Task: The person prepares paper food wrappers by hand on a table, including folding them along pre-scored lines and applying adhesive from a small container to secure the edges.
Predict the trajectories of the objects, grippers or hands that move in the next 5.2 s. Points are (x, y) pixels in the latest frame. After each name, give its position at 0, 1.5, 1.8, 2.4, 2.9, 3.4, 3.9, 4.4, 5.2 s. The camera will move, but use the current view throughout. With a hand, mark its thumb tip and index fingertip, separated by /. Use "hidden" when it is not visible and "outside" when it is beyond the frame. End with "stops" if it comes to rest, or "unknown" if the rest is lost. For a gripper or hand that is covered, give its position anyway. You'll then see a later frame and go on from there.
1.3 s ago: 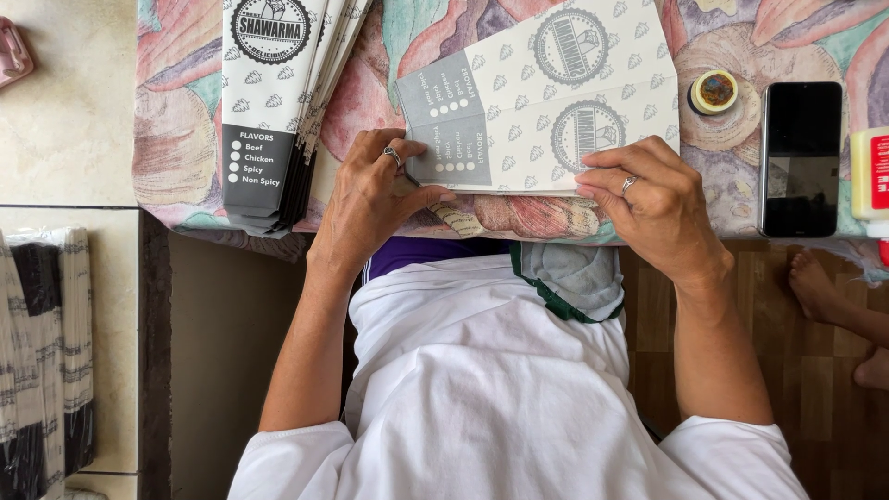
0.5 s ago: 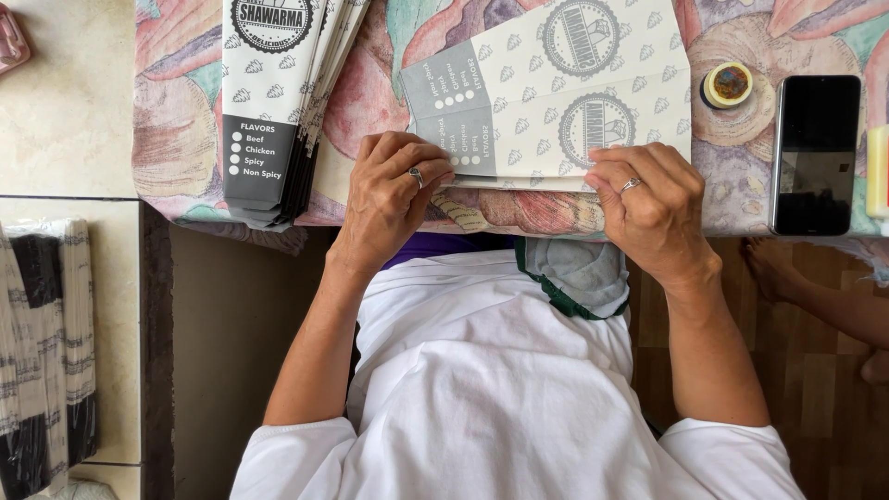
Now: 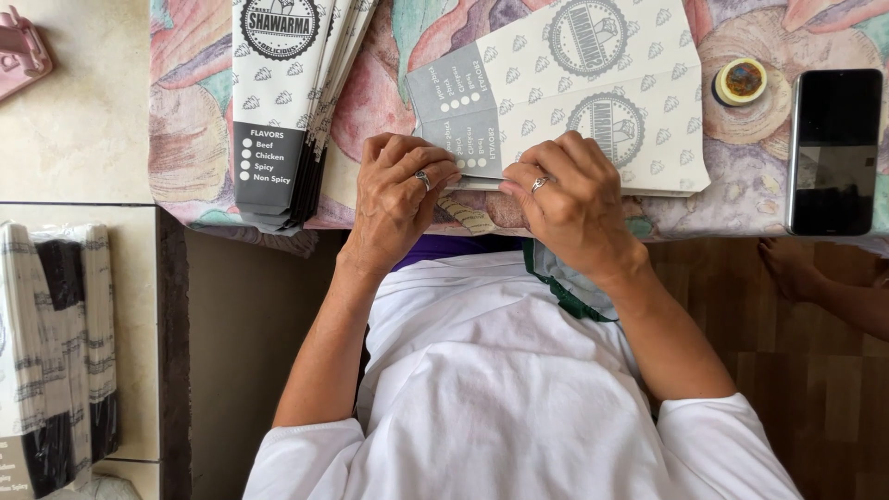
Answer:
left hand: (455, 167)/(455, 174) (447, 163)/(441, 165) (445, 162)/(439, 165) (437, 157)/(447, 161) (470, 199)/(483, 167) (512, 219)/(514, 169) (527, 251)/(537, 177) (538, 257)/(578, 168) (531, 246)/(576, 165)
right hand: (506, 176)/(515, 177) (515, 167)/(515, 161) (516, 169)/(515, 161) (517, 169)/(514, 162) (552, 167)/(558, 167) (563, 168)/(567, 161) (598, 171)/(605, 166) (615, 171)/(626, 165) (646, 166)/(669, 161)

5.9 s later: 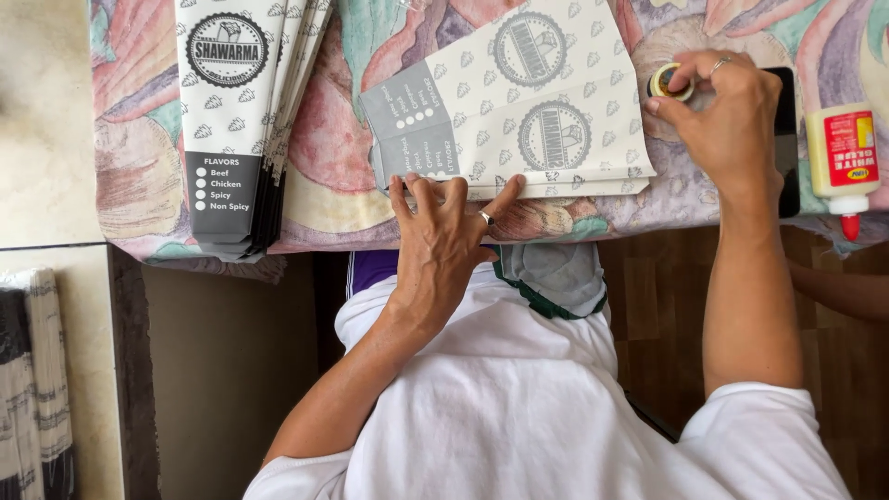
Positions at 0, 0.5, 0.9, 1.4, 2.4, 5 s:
small round yellow jar: (671, 83) (570, 184) (546, 190) (572, 185) (448, 179) (327, 182)
left hand: (491, 257)/(523, 177) (452, 226)/(513, 179) (461, 229)/(517, 180) (473, 239)/(511, 178) (481, 242)/(451, 168) (626, 23)/(649, 16)
right hand: (649, 102)/(673, 92) (564, 206)/(565, 182) (538, 207)/(544, 185) (556, 202)/(561, 182) (444, 186)/(443, 142) (508, 206)/(508, 188)

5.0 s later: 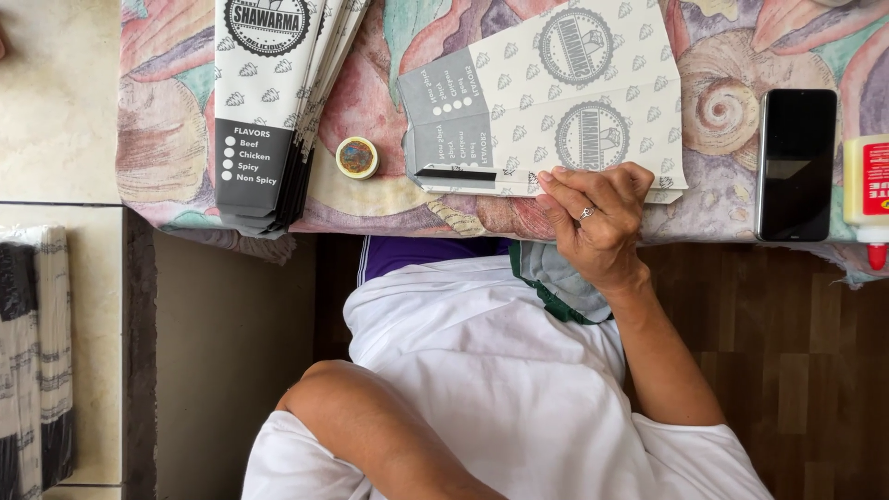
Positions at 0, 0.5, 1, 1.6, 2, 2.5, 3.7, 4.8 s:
left hand: (696, 12)/(718, 8) (578, 175)/(598, 176) outside (473, 197)/(483, 196) (449, 181)/(450, 189) (443, 174)/(440, 191) (485, 204)/(491, 206) (526, 198)/(492, 140)
right hand: (538, 196)/(539, 177) (536, 195)/(536, 179) (535, 192)/(535, 176) (535, 191)/(537, 172) (535, 192)/(538, 173) (534, 192)/(538, 171) (533, 167)/(545, 168) (535, 19)/(542, 18)

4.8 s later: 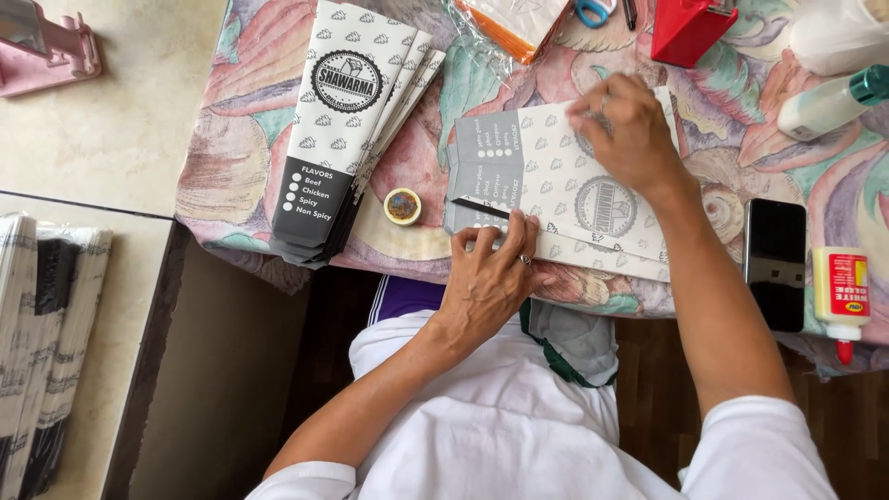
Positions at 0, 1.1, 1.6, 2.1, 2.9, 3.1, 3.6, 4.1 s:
printed shawarma paper wrapper: (567, 192) (571, 200) (575, 209) stops
left hand: (553, 267)/(531, 214) (557, 274)/(525, 239) (551, 264)/(526, 226) (486, 214)/(489, 221) (493, 213)/(494, 219) (494, 214)/(498, 217) (496, 213)/(506, 214) (506, 214)/(503, 221)
right hand: (572, 121)/(577, 121) (576, 204)/(578, 204) (557, 226)/(561, 229) (561, 226)/(564, 229) (642, 252)/(640, 241) (646, 241)/(645, 243) (657, 251)/(657, 250) (658, 252)/(659, 255)

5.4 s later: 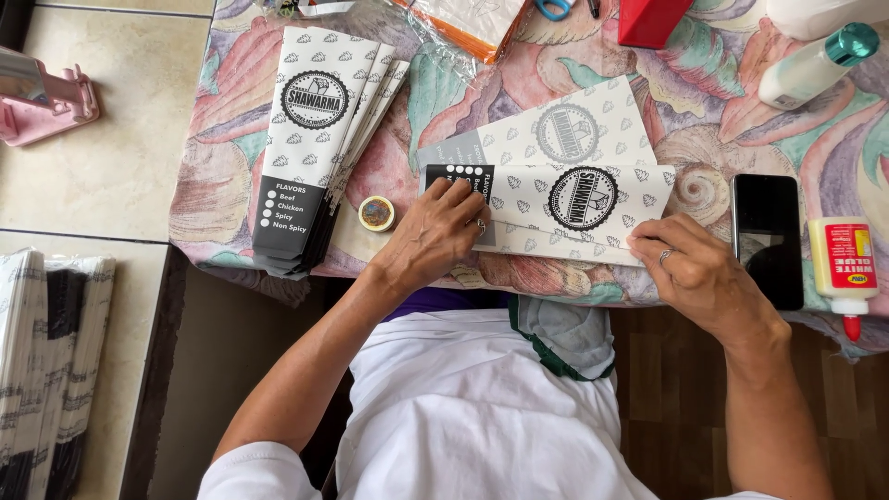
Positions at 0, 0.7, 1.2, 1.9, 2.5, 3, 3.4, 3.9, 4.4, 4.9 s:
left hand: (476, 215)/(473, 224) (477, 216)/(478, 226) (474, 213)/(473, 231) (483, 216)/(489, 217) (488, 218)/(484, 231) (504, 209)/(498, 220) (489, 213)/(492, 223) (501, 217)/(497, 227) (497, 230)/(515, 217) (542, 267)/(519, 222)
right hand: (639, 242)/(643, 252) (640, 247)/(638, 247) (640, 242)/(640, 245) (632, 244)/(633, 241) (629, 237)/(633, 241) (638, 241)/(640, 244) (634, 240)/(635, 241) (631, 243)/(633, 244) (665, 239)/(608, 238) (598, 280)/(608, 242)

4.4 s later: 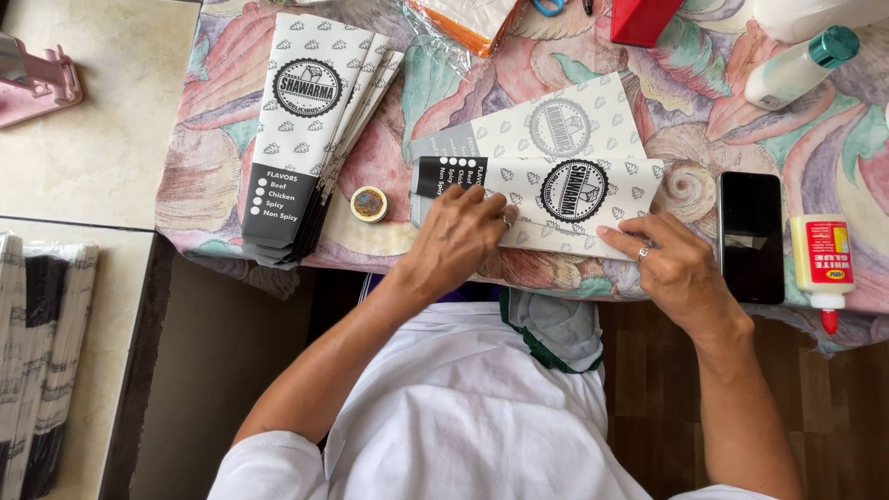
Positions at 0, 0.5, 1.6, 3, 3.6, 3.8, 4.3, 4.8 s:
small round yellow jar: (368, 204) (368, 204) (411, 174) (536, 163) (566, 153) (453, 155) (560, 147) (485, 158)
left hand: (490, 222)/(509, 210) (535, 259)/(513, 214) (531, 282)/(530, 241) (527, 287)/(545, 217) stops
right hand: (655, 233)/(600, 231) (589, 273)/(600, 235) (406, 194)/(383, 169) (534, 182)/(528, 161) (553, 174)/(552, 160) (445, 172)/(444, 155) (552, 169)/(552, 152) (475, 173)/(473, 157)

